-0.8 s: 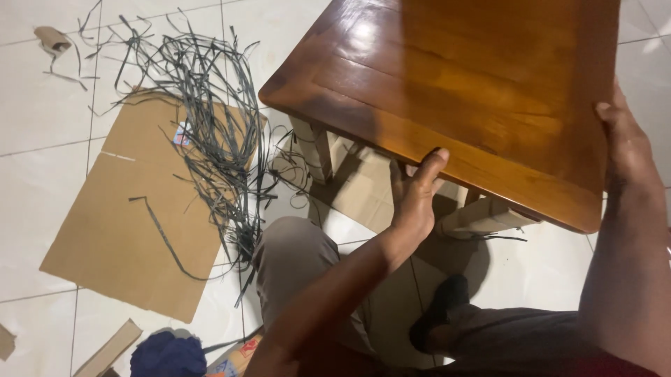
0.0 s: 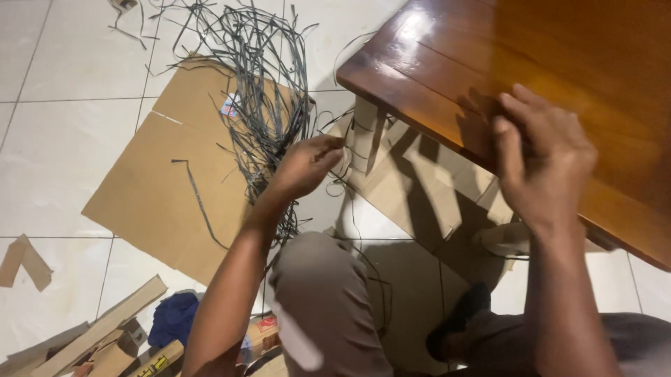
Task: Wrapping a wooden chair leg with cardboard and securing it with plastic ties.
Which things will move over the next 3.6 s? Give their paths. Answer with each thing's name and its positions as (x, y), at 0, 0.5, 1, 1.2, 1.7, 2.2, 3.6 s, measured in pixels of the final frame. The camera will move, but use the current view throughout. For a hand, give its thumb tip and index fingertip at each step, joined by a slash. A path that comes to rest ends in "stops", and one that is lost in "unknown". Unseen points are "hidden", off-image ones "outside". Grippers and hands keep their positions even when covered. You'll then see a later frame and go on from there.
wooden chair with cardboard-wrapped legs: (535, 110) (491, 96) stops
long black plastic tie: (377, 278) (377, 278) (377, 278) (377, 278) (377, 278) (358, 262) (302, 290)
left hand: (343, 155)/(346, 147) (338, 173)/(346, 150) (325, 200)/(320, 180) (319, 218)/(313, 198) (329, 237)/(325, 235) (318, 238)/(320, 229) (234, 313)/(235, 307)
right hand: (507, 125)/(507, 105) (451, 128)/(459, 104) (456, 131)/(468, 108) (456, 125)/(471, 105) (458, 126)/(472, 107) (464, 129)/(479, 117) (318, 250)/(328, 248)

